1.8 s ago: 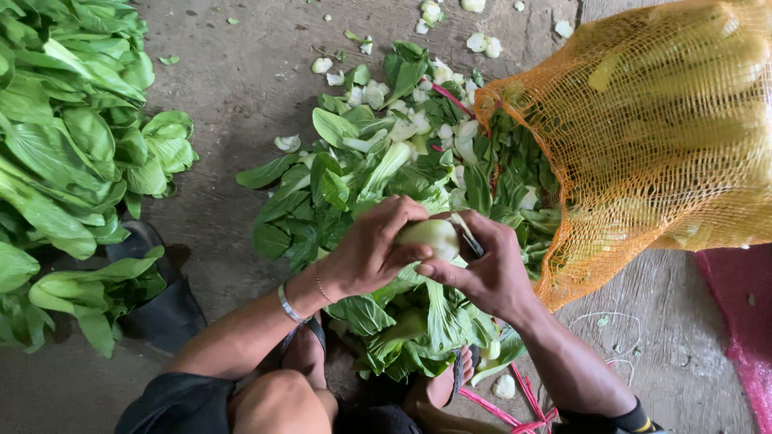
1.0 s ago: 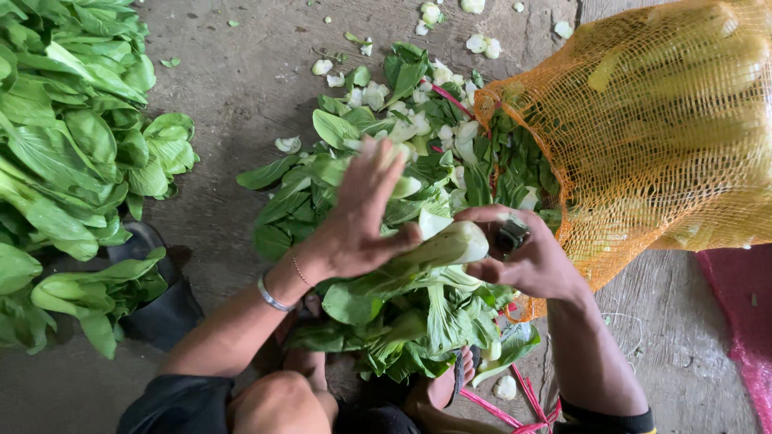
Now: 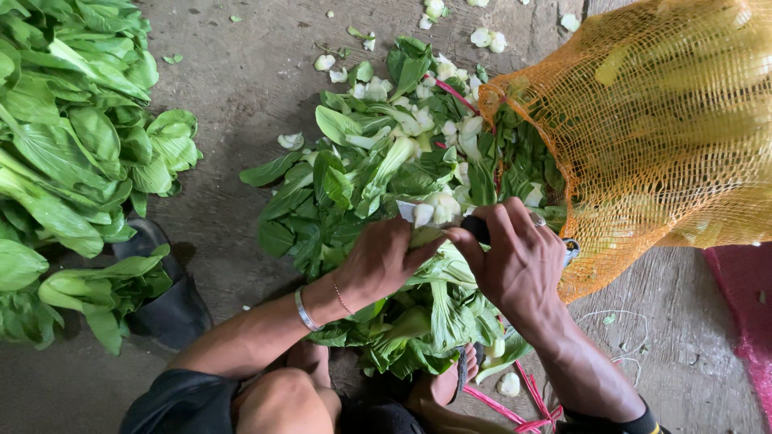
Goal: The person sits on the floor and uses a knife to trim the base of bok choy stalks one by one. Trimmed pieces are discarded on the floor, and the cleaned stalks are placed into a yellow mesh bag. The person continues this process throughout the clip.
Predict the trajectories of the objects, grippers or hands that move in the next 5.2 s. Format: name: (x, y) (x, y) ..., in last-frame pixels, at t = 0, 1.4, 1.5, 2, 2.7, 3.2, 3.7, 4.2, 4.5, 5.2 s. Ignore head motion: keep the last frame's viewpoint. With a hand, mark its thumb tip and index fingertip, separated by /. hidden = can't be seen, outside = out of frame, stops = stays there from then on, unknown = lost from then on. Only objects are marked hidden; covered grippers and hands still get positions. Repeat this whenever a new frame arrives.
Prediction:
black-handled knife: (468, 224) (497, 190) (496, 189) (517, 205) (551, 201) (573, 216) (653, 223) (544, 217) (507, 227) (498, 248)
bok choy stalk: (422, 235) (383, 238) (385, 239) hidden hidden hidden hidden hidden hidden hidden
bok choy stalk: hidden hidden hidden hidden hidden hidden (564, 240) (415, 188) (418, 204) (417, 224)
small bok choy stalk: hidden hidden hidden hidden hidden hidden (517, 206) (450, 212) (456, 223) (461, 225)
left hand: (440, 242)/(423, 223) (393, 202)/(404, 214) (397, 198)/(406, 216) outside (333, 144)/(333, 134) (345, 154)/(344, 142) (468, 193)/(488, 230) (454, 218)/(450, 183) (454, 242)/(456, 207) (444, 254)/(446, 218)
right hand: (443, 234)/(477, 224) (486, 210)/(488, 204) (483, 205)/(486, 203) (497, 211)/(502, 204) (555, 214)/(555, 193) (584, 227)/(582, 223) (559, 257)/(537, 236) (497, 235)/(505, 211) (474, 231)/(475, 203) (491, 252)/(503, 246)

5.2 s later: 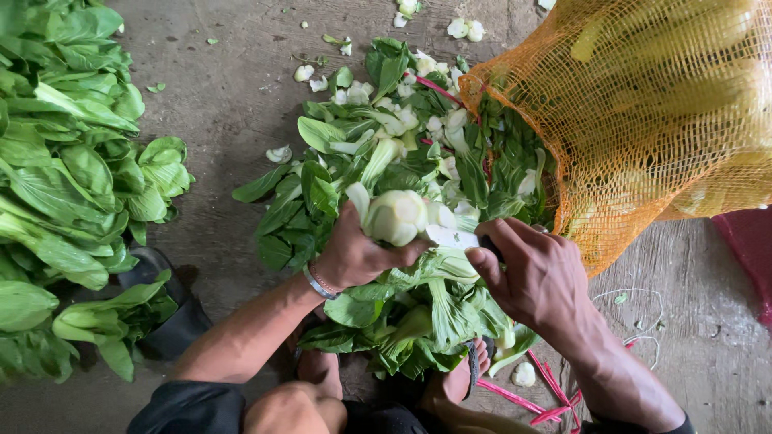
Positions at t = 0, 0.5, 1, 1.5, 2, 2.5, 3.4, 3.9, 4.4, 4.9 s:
black-handled knife: (478, 242) (508, 197) (537, 194) (563, 190) (464, 157) (520, 213) (490, 235) (471, 243) (511, 203) (538, 215)
bok choy stalk: (393, 225) (397, 276) (388, 205) (346, 175) (367, 191) (462, 268) (438, 210) (442, 227) (434, 267) (465, 239)
small bok choy stalk: (439, 222) (447, 272) (448, 258) (563, 256) hidden hidden hidden hidden hidden hidden
left hand: (423, 254)/(424, 216) (425, 300)/(434, 245) (415, 231)/(422, 211) (356, 171)/(365, 158) (379, 202)/(376, 164) (452, 233)/(442, 206) (454, 229)/(439, 184) (452, 245)/(445, 212) (439, 273)/(435, 245) (455, 272)/(442, 226)
right hand: (470, 247)/(484, 240) (511, 203)/(523, 222) (518, 209)/(493, 190) (544, 208)/(573, 196) (417, 191)/(431, 126) (492, 245)/(486, 225) (475, 248)/(497, 219) (457, 254)/(490, 235) (524, 199)/(536, 230) (505, 211)/(507, 205)

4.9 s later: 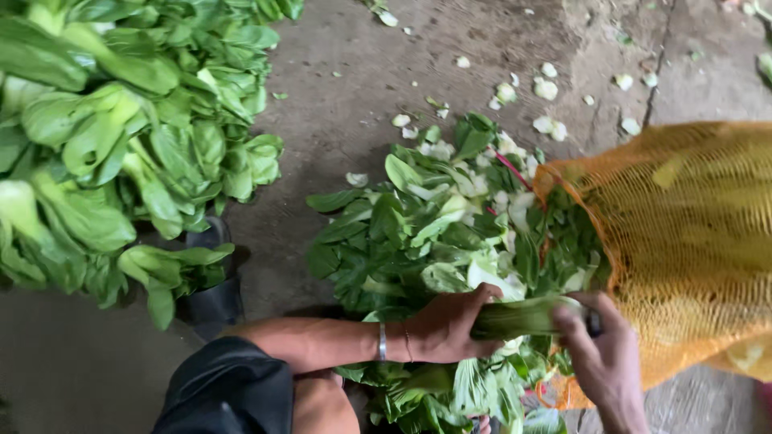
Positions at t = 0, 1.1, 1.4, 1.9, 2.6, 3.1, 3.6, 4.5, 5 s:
black-handled knife: (591, 321) (610, 332) (613, 335) (639, 351) (564, 289) (541, 301) (526, 285) (536, 289) (529, 312)
bok choy stalk: hidden hidden (629, 331) (608, 363) (517, 270) (481, 261) (495, 250) (477, 319) (494, 309)
left hand: (496, 346)/(495, 298) (429, 196)/(428, 189) (432, 225)/(435, 215) (477, 262)/(474, 239) (517, 316)/(526, 246) (469, 288)/(505, 235) (491, 289)/(513, 221) (471, 354)/(496, 316) (493, 353)/(491, 275)
right hand: (559, 306)/(560, 300) (580, 309)/(613, 294) (599, 331)/(651, 339) (615, 367)/(618, 322) (509, 307)/(545, 256) (505, 320)/(528, 308) (515, 294)/(533, 285) (538, 294)/(561, 306) (485, 342)/(506, 294)

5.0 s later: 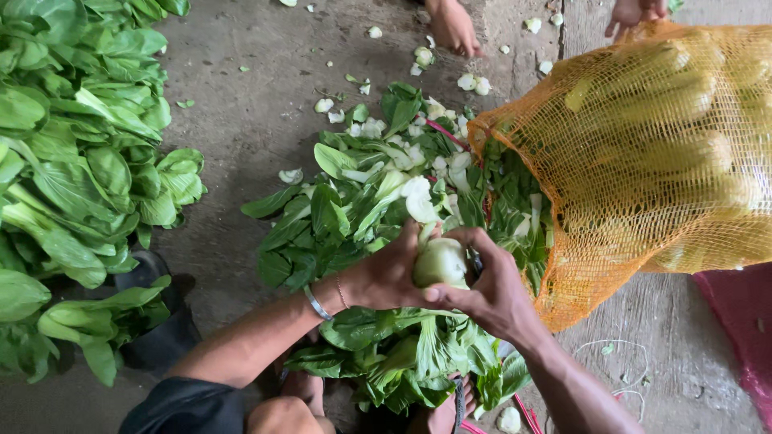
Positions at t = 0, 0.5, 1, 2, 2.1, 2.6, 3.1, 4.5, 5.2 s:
black-handled knife: (472, 259) (592, 229) (499, 232) (518, 229) (530, 222) (544, 222) (551, 225) (534, 249) (456, 265)
bok choy stalk: (439, 265) (506, 280) (424, 272) hidden hidden hidden hidden hidden hidden
large bok choy stalk: hidden hidden hidden hidden (580, 161) (580, 161) (557, 177) (432, 179) (421, 204)
left hand: (445, 308)/(432, 233) (417, 273)/(386, 262) (436, 280)/(438, 276) (334, 179)/(323, 155) (347, 188)/(339, 164) (428, 221)/(424, 200) (422, 245)/(424, 214) (428, 228)/(412, 149) (445, 267)/(421, 195)
right hand: (435, 300)/(448, 248) (576, 286)/(550, 211) (488, 233)/(487, 209) (515, 234)/(520, 222) (528, 233)/(535, 215) (531, 222)/(549, 207) (516, 238)/(541, 211) (483, 268)/(538, 213) (442, 276)/(474, 263)

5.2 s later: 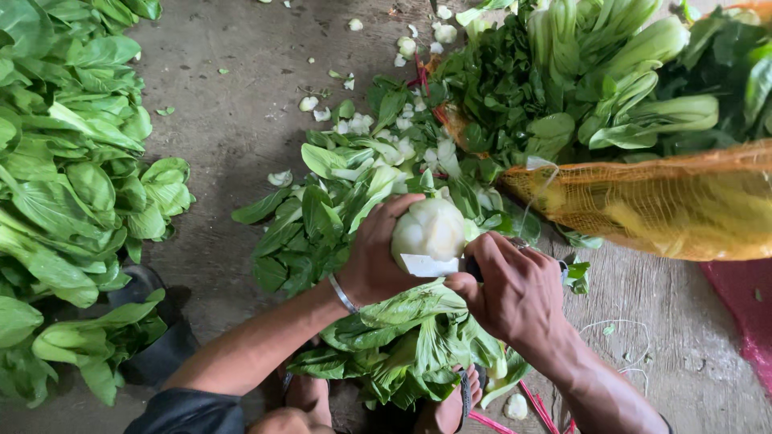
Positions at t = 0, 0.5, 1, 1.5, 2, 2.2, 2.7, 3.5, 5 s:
black-handled knife: (458, 265) (450, 277) (504, 239) (437, 276) (447, 259) (469, 228) (464, 229) (468, 217) (419, 254)
large bok choy stalk: (427, 237) (398, 245) (418, 273) (401, 232) (405, 257) (403, 280) (493, 246) (419, 195) (290, 251)
left hand: (446, 267)/(418, 195) (434, 263)/(410, 209) (436, 307)/(425, 240) (423, 259)/(395, 204) (423, 279)/(404, 228) (426, 292)/(405, 231) (413, 299)/(419, 213) (403, 240)/(376, 159) (384, 288)/(398, 246)
right hand: (445, 279)/(477, 262) (437, 294)/(478, 276) (512, 250)/(516, 243) (435, 288)/(461, 276) (444, 273)/(471, 264) (478, 226)/(492, 241) (436, 290)/(423, 220) (433, 241)/(460, 229) (408, 263)/(444, 242)

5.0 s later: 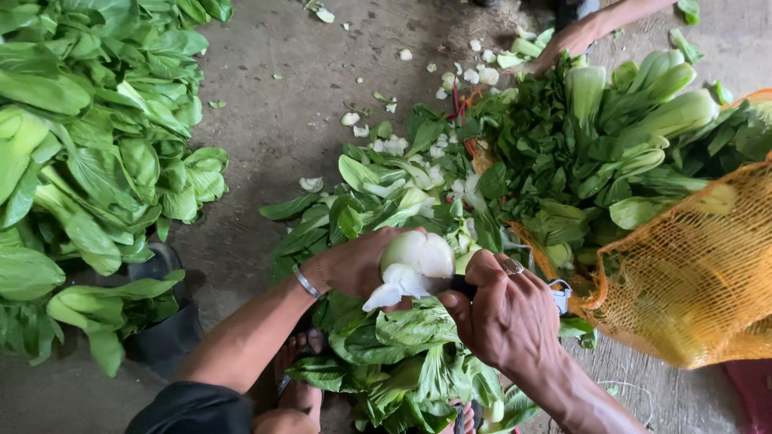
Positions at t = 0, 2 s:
black-handled knife: (451, 283) (552, 284)
right hand: (440, 290)/(478, 276) (554, 253)/(579, 233)

